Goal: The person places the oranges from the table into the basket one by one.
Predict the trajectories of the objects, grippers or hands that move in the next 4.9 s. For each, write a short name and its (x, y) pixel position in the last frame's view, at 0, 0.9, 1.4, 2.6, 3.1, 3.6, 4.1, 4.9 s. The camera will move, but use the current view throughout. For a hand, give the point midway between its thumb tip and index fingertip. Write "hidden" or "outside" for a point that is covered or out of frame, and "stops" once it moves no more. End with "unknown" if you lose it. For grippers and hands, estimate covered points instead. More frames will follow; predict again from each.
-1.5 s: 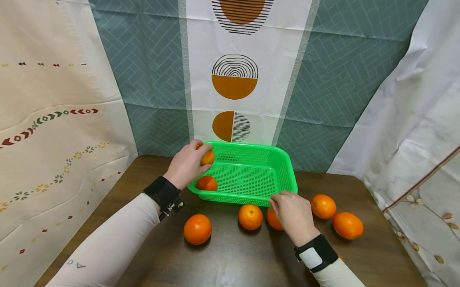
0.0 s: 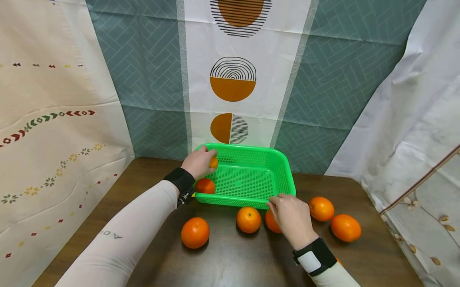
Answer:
left hand: (214, 162) (215, 167) (215, 170) (215, 168) (216, 165) (219, 163) (220, 163) (215, 172)

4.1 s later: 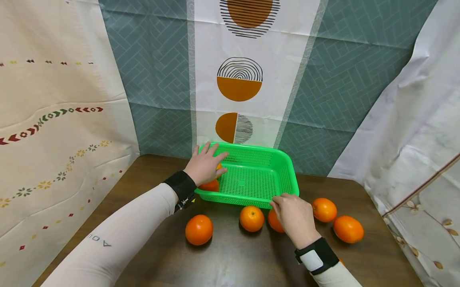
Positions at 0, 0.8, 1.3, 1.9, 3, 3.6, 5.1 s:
left hand: (225, 162) (220, 170) (216, 178) (211, 191) (212, 216) (212, 229) (205, 236)

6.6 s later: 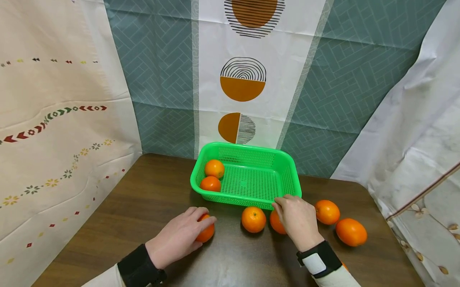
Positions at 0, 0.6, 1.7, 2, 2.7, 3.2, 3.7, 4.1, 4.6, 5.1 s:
round orange: (202, 228) (205, 224) (212, 207) (215, 198) (221, 183) (225, 176) (229, 173) (230, 173) (235, 178) (235, 182)
left hand: (207, 234) (209, 229) (216, 213) (219, 204) (225, 187) (229, 178) (232, 174) (233, 175) (238, 180) (239, 186)

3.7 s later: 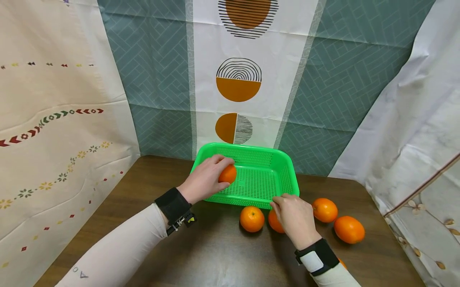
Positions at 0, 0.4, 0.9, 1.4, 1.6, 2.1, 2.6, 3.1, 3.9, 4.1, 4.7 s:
round orange: (226, 173) (227, 173) (232, 178) (234, 181) (233, 183) (233, 185) (233, 186) (233, 187) (233, 188) (234, 188) (240, 188)
left hand: (229, 174) (231, 175) (236, 180) (237, 186) (237, 187) (236, 189) (236, 190) (236, 189) (238, 189) (240, 187) (236, 176)

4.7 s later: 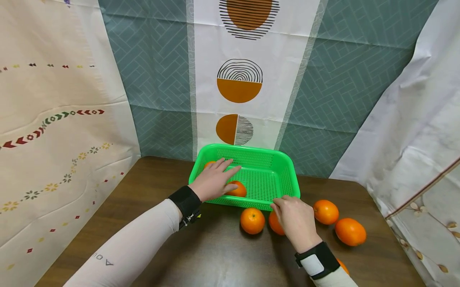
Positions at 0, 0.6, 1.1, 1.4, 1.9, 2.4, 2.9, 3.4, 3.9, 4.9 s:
left hand: (236, 178) (223, 182) (212, 186) (209, 192) (207, 196) stops
right hand: (271, 206) (271, 206) (271, 206) (271, 205) (271, 205) (271, 205) (271, 204) (271, 205) (270, 206) (287, 228)

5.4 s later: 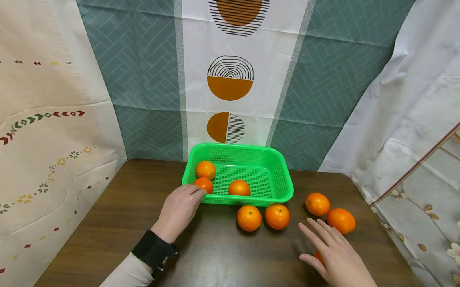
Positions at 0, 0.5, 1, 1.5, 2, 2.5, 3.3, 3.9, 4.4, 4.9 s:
round orange: (326, 264) (326, 264) (326, 264) (328, 263) (326, 260) (325, 257) (322, 240) (306, 208) (284, 185) (264, 170)
right hand: (297, 241) (301, 249) (303, 255) (308, 261) (307, 262) (307, 260) (307, 240) (293, 209) (275, 186) (257, 170)

